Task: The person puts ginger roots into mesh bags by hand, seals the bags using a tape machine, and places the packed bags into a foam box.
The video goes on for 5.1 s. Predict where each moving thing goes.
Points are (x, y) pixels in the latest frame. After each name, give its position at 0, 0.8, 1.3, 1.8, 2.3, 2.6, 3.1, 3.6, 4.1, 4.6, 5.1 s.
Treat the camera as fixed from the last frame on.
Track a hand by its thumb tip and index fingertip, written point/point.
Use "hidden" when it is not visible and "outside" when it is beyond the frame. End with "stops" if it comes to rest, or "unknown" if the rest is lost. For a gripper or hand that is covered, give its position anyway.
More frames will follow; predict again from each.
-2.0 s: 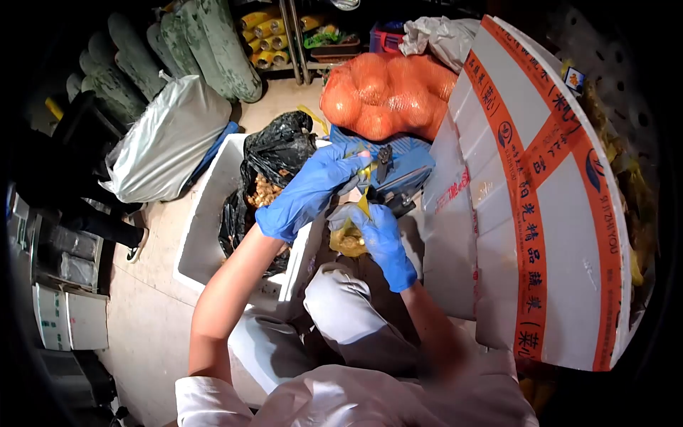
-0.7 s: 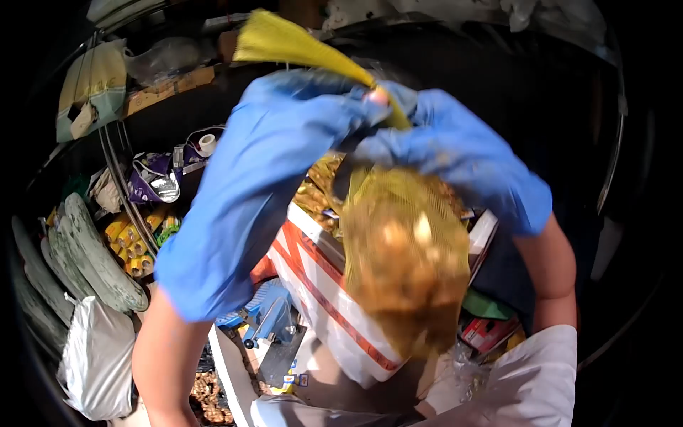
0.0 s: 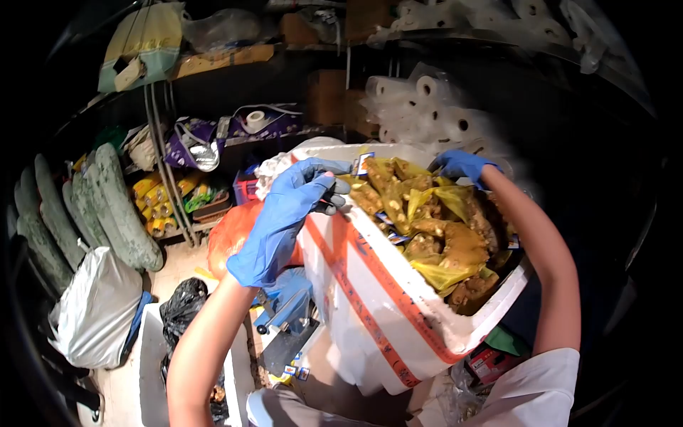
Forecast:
yellow mesh bag with label: hidden hidden hidden (281, 371) (281, 371) (289, 370) (293, 356) (297, 359) (297, 359) (293, 358) (288, 349)
yellow mesh bag with label: hidden hidden hidden (296, 370) (296, 370) (302, 371) (292, 350) (297, 358) stops
left hand: (333, 174)/(345, 170) (245, 373)/(222, 331) (213, 385)/(213, 378) (203, 398)/(204, 397) (202, 392)/(204, 399) (202, 392)/(204, 397) (204, 391)/(204, 396) stops
right hand: (441, 177)/(433, 170) (251, 383)/(244, 364) (212, 386)/(214, 383) (283, 364)/(283, 367) (282, 380)/(291, 378) (293, 378)/(296, 380) (303, 355)/(303, 352) (311, 381)/(314, 382) (321, 373)/(324, 372) (292, 352)/(294, 351) (290, 347)/(290, 345)

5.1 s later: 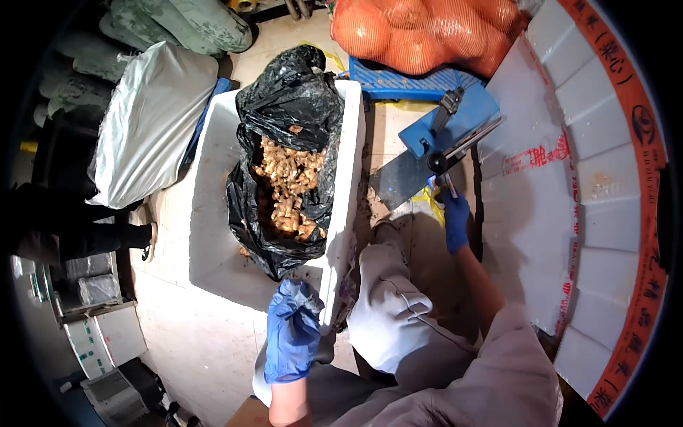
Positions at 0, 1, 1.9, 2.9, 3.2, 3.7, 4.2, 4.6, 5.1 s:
yellow mesh bag with label: (437, 192) (160, 289) (176, 292) (201, 263) (207, 297) (193, 276) (211, 280) (219, 286) (213, 303)
left hand: (296, 287)/(295, 288) (194, 316)/(192, 308) (161, 292)/(161, 287) (218, 284)/(218, 280) (177, 289)/(180, 282) (199, 283)/(190, 272) (204, 292)/(207, 283) (217, 294)/(215, 279) (203, 294)/(198, 291)
right hand: (442, 192)/(441, 187) (252, 299)/(243, 278) (193, 293)/(190, 283) (200, 252)/(195, 253) (198, 278)/(192, 270) (195, 269)/(197, 270) (207, 245)/(202, 246) (199, 254)/(198, 252) (200, 288)/(207, 281)

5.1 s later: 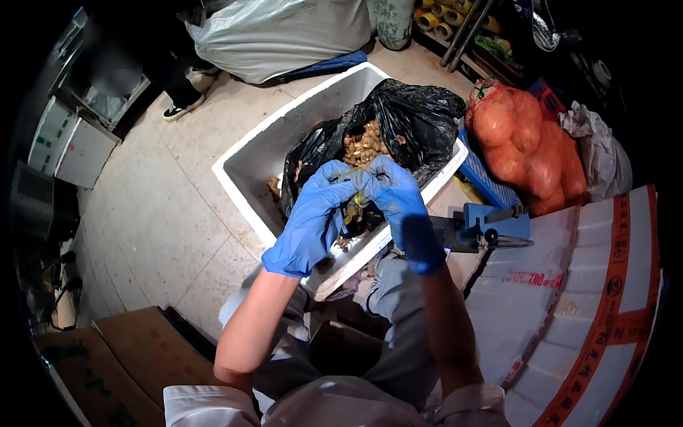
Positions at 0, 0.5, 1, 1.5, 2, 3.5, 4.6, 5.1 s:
yellow mesh bag with label: (355, 197) (343, 187) (367, 189) (344, 197) (356, 194) (341, 194) (363, 190) (348, 194)
left hand: (361, 184)/(356, 178) (302, 155)/(305, 157) (354, 183)/(348, 185) (324, 170)/(337, 166) (329, 177)/(336, 171) (326, 174)/(335, 167) (360, 188)/(355, 177) (334, 176)/(339, 165)
right hand: (358, 178)/(361, 179) (383, 165)/(369, 161) (393, 168)/(381, 164) (363, 195)/(361, 194) (376, 185)/(364, 176) (355, 194)/(353, 180) (382, 189)/(380, 176) (361, 184)/(350, 178)

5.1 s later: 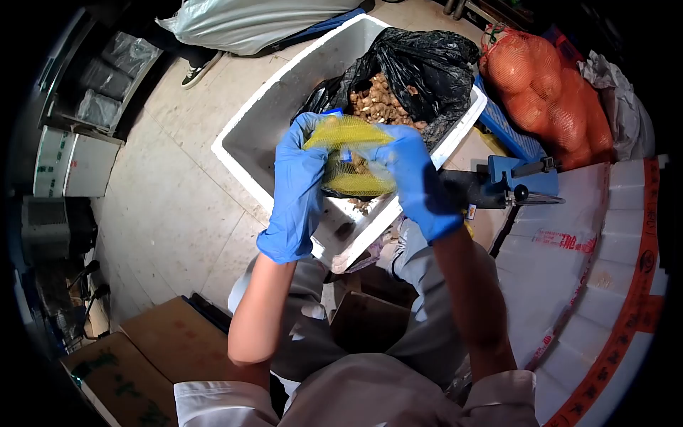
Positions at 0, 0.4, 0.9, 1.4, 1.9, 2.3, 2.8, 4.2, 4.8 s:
yellow mesh bag with label: (350, 155) (376, 155) (380, 154) (367, 245) (273, 171) (249, 171) (228, 183) (243, 185) (247, 187)
black plastic bag of ginger: (386, 98) (386, 98) (386, 98) (386, 98) (386, 98) (386, 98) (386, 98) (349, 119) (357, 112)
left hand: (331, 136)/(335, 122) (337, 136)/(361, 133) (348, 132)/(374, 127) (358, 225)/(378, 197) (275, 105)/(280, 103) (258, 115)/(265, 119) (230, 141)/(230, 127) (234, 171)/(233, 164) (238, 174)/(240, 162)
right hand: (364, 142)/(351, 135) (402, 127)/(386, 107) (404, 142)/(383, 130) (358, 186)/(331, 171) (314, 232)/(307, 224) (277, 226)/(273, 193) (252, 265)/(247, 250) (319, 163)/(315, 161) (337, 175)/(335, 158)

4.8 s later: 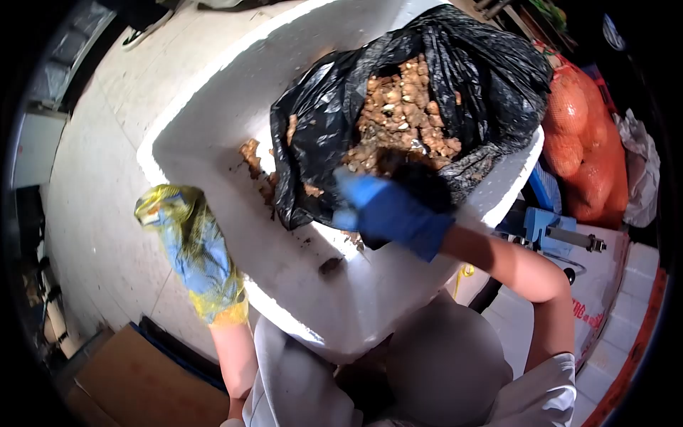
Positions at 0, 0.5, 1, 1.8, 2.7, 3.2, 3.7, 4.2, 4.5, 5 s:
yellow mesh bag with label: (194, 248) (251, 245) (255, 242) (248, 243) (236, 245) (241, 242) (244, 241) (246, 242) (240, 244) (243, 246)
large branching ginger root: hidden (437, 142) (437, 142) (437, 142) (415, 165) (431, 126) (433, 120) (369, 125) (315, 152) (315, 152)
black plastic bag of ginger: (403, 123) (403, 124) (403, 125) (400, 124) (358, 137) (358, 137) (358, 137) (378, 129) (377, 125) (403, 118)
left hand: (176, 221)/(180, 195) (233, 203)/(240, 184) (242, 192)/(253, 179) (238, 193)/(248, 178) (240, 202)/(256, 185) (242, 199)/(254, 187) (239, 199)/(249, 182) (255, 211)/(254, 192) (254, 210)/(249, 184) (240, 199)/(256, 185)
right hand: (347, 219)/(345, 191) (429, 96)/(435, 94) (360, 172)/(348, 144) (429, 212)/(425, 205) (432, 178)/(425, 160) (442, 137)/(445, 126) (466, 119)/(463, 104) (413, 130)/(408, 108) (387, 213)/(366, 178) (352, 180)/(336, 127)

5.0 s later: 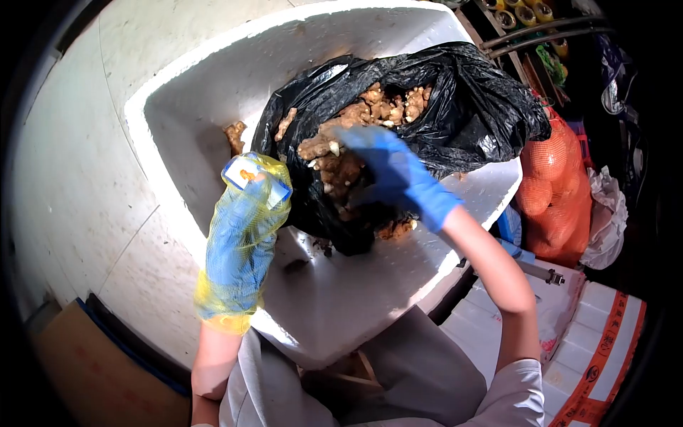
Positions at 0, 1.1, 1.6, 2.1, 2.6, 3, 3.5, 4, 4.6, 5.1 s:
yellow mesh bag with label: (243, 237) (247, 234) (245, 249) hidden hidden outside outside outside outside outside
large branching ginger root: (333, 152) (339, 158) (345, 183) hidden hidden hidden outside outside hidden outside
right hand: (351, 185)/(349, 130) (348, 118)/(346, 104) (348, 145)/(357, 127) unknown

